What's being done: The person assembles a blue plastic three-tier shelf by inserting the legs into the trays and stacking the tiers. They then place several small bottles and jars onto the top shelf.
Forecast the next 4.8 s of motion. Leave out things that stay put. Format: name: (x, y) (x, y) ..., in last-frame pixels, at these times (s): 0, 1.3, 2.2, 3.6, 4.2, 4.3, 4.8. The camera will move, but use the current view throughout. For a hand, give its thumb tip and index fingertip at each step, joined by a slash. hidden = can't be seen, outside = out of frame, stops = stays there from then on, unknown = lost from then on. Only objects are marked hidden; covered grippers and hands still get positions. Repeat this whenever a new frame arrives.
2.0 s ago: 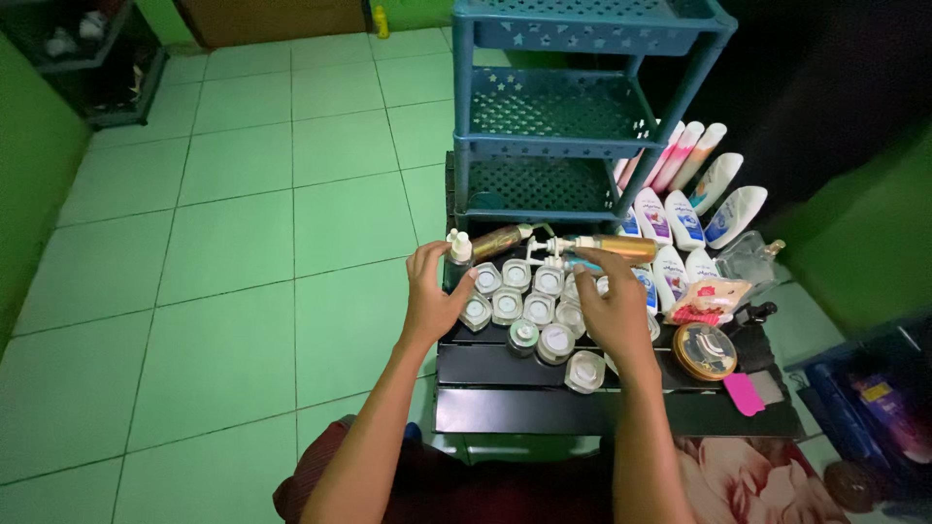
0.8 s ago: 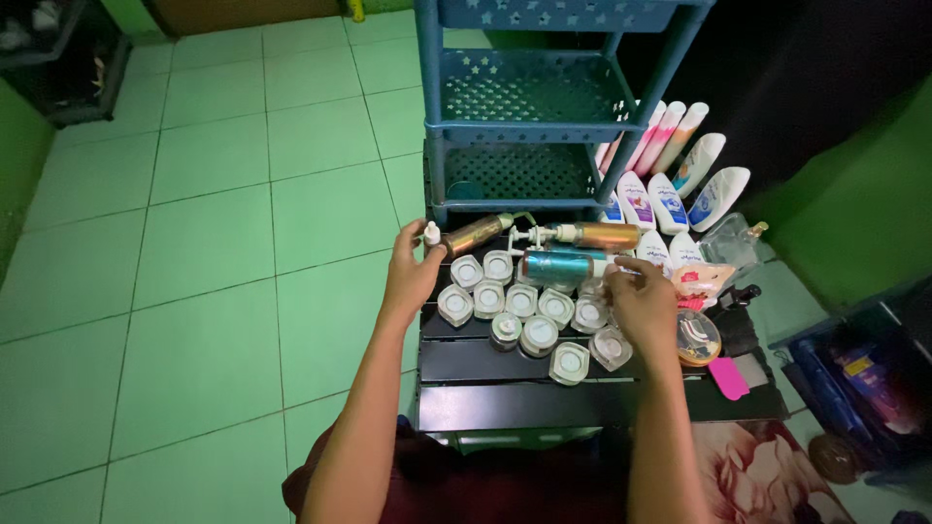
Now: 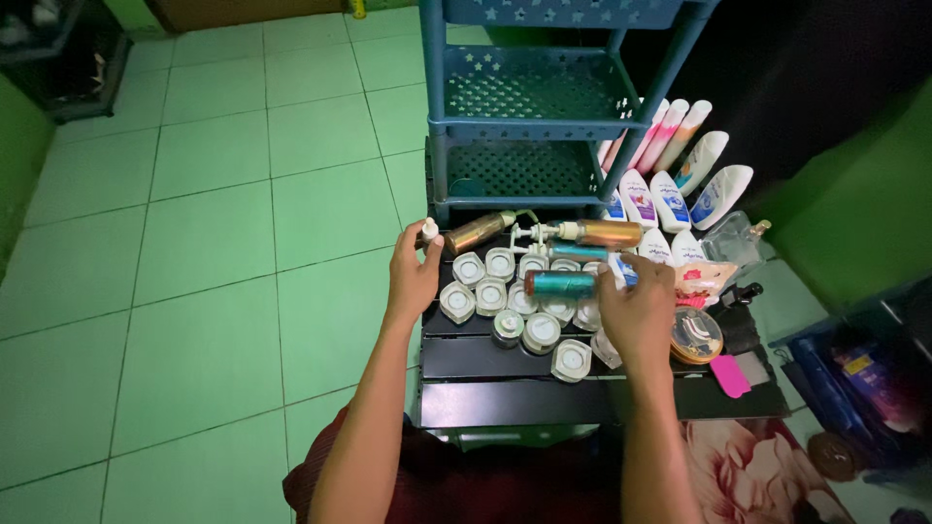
small brown dropper bottle with white cap: (428, 239) (488, 215) (547, 220) (546, 212) (547, 215) stops
left hand: (440, 237)/(429, 223) (502, 236)/(486, 211) (537, 249)/(534, 223) (534, 244)/(522, 214) (536, 244)/(524, 214) (534, 243)/(525, 215) (518, 239)/(509, 211)
right hand: (604, 270)/(626, 257) (543, 240)/(545, 221) (562, 229)/(550, 221) (551, 228)/(541, 214) (555, 226)/(544, 212) (556, 226)/(545, 218) (564, 226)/(554, 219)

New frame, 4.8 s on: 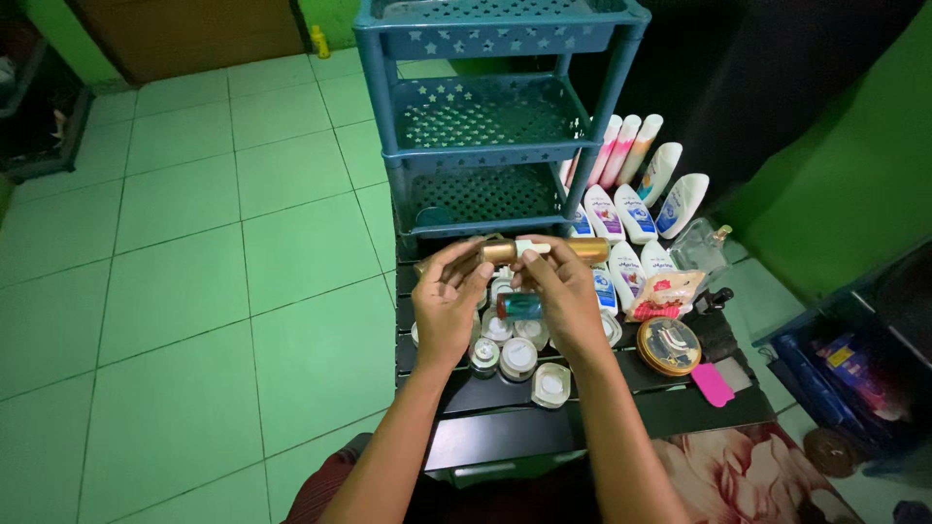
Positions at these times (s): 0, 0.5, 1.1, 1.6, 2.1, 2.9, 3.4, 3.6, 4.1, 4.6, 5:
small brown dropper bottle with white cap: (511, 250) (526, 258) (533, 263) (537, 255) (528, 265) (532, 269) (523, 269) (522, 269) (526, 269) (529, 270) (521, 273)
left hand: (486, 271)/(475, 243) (509, 285)/(503, 260) (519, 283)/(518, 254) (520, 280)/(523, 256) (525, 290)/(511, 254) (526, 294)/(517, 259) (499, 270)/(523, 266) (498, 270)/(521, 266) (504, 273)/(522, 266) (534, 298)/(530, 275) (530, 297)/(520, 267)
right hand: (531, 254)/(521, 247) (558, 241)/(537, 258) (556, 239)/(534, 256) (559, 242)/(547, 246) (540, 250)/(528, 261) (544, 251)/(540, 260) (539, 258)/(527, 244) (542, 260)/(542, 236) (538, 261)/(545, 237) stops

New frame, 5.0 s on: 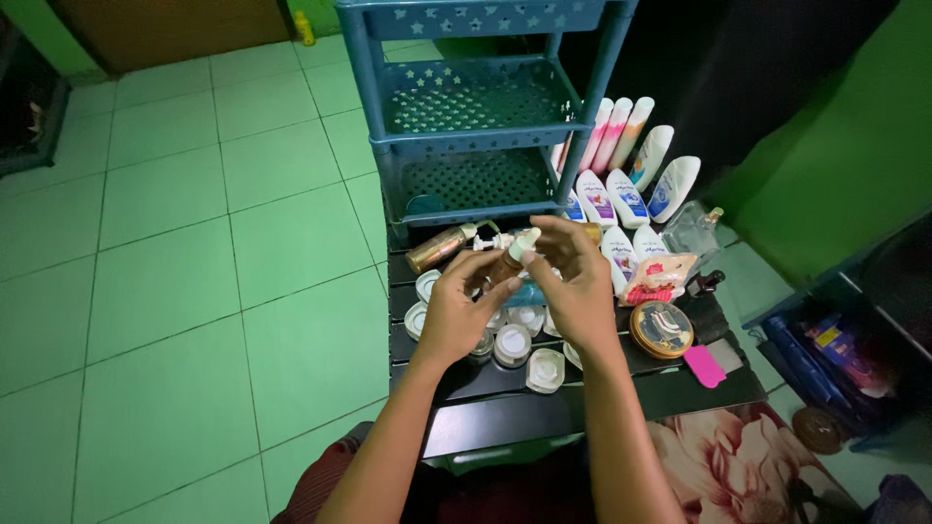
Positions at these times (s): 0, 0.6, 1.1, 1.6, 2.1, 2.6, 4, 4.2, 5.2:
left hand: (519, 285)/(509, 255) (521, 286)/(509, 255) (520, 289)/(509, 257) (517, 289)/(506, 255) (512, 287)/(504, 255) (498, 284)/(494, 251) (512, 284)/(499, 247) stops
right hand: (524, 254)/(534, 220) (534, 252)/(538, 224) (549, 246)/(559, 219) (548, 248)/(557, 220) (560, 245)/(567, 220) (574, 240)/(567, 221) (573, 240)/(566, 223) (571, 242)/(568, 225) (564, 248)/(569, 219)

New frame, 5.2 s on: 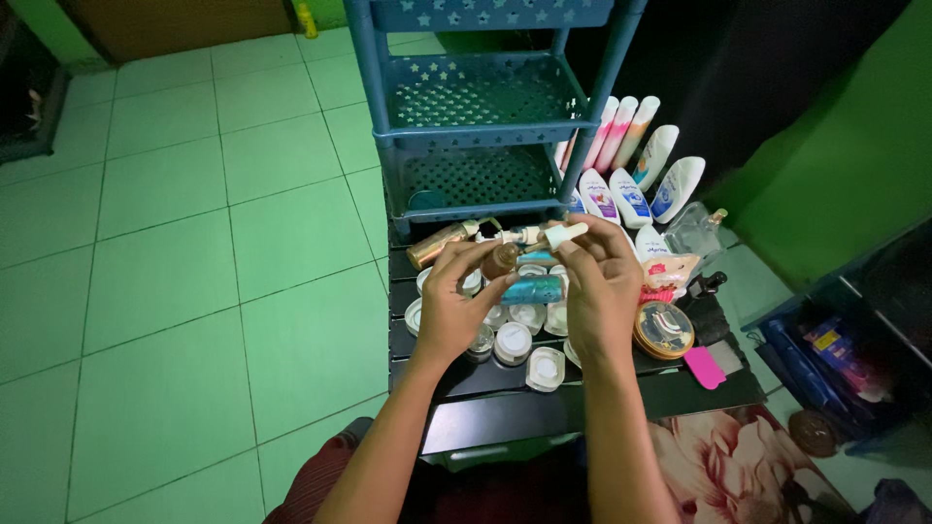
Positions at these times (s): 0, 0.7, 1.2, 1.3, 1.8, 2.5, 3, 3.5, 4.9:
small brown dropper bottle with white cap: (499, 262) (504, 261) (508, 259) (506, 257) (509, 266) (516, 270) stops
left hand: (512, 281)/(498, 241) (515, 282)/(501, 242) (514, 281)/(503, 243) (511, 278)/(500, 243) (496, 271)/(504, 258) (514, 285)/(510, 258) (517, 290)/(514, 262) stops
right hand: (568, 245)/(573, 216) (550, 252)/(561, 219) (538, 263)/(536, 233) (535, 263)/(533, 234) (533, 273)/(528, 248) (552, 254)/(545, 263) (554, 253)/(546, 282) (538, 267)/(543, 280) (533, 279)/(529, 265)

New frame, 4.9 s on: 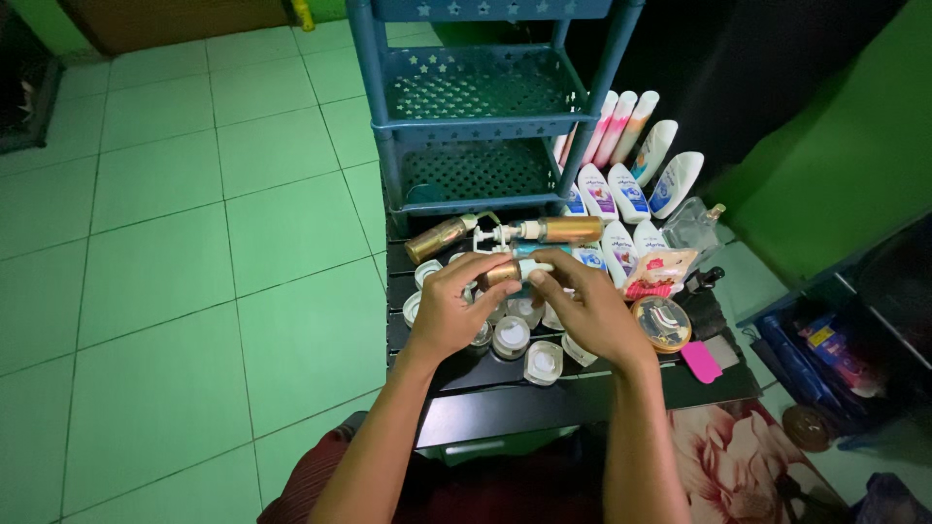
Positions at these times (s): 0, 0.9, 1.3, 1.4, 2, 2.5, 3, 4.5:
small brown dropper bottle with white cap: (514, 271) (518, 275) (517, 275) (517, 269) (521, 273) (522, 265) (517, 270) (504, 237)
left hand: (515, 291)/(509, 256) (522, 298)/(514, 262) (522, 294)/(512, 260) (518, 287)/(509, 256) (497, 262)/(523, 291) (508, 274)/(517, 271) (518, 290)/(505, 263) (503, 268)/(489, 232)
right hand: (533, 277)/(529, 263) (535, 276)/(528, 273) (535, 273)/(533, 276) (536, 268)/(535, 271) (535, 264)/(529, 257) (528, 265)/(525, 252) (526, 271)/(523, 255) (515, 251)/(513, 225)

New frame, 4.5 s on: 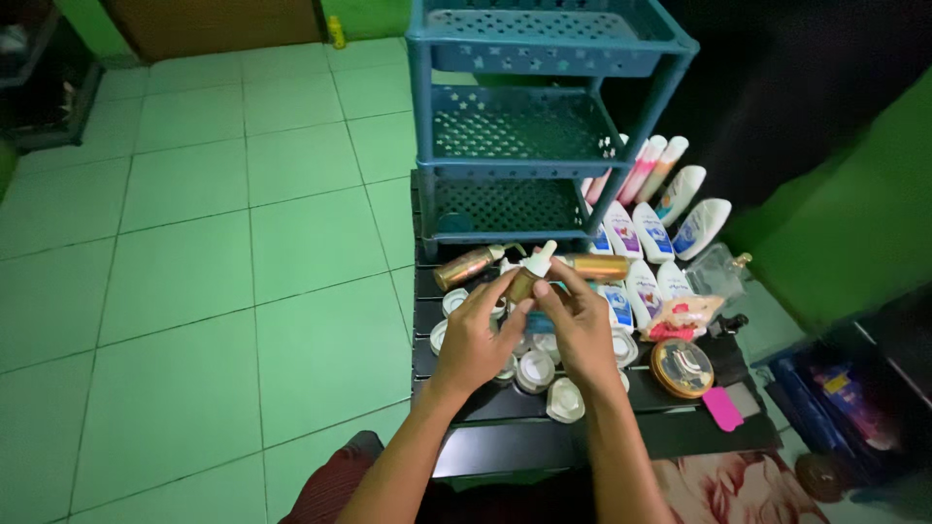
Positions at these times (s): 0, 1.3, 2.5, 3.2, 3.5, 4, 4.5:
small brown dropper bottle with white cap: (530, 274) outside outside outside outside hidden hidden
left hand: (528, 305)/(516, 269) outside outside (418, 210)/(411, 193) (440, 260)/(434, 243) (483, 300)/(478, 277) (476, 293)/(472, 272)
right hand: (539, 287)/(538, 260) outside outside (557, 212)/(563, 200) (566, 275)/(571, 270) (630, 304)/(623, 298) (619, 318)/(619, 309)

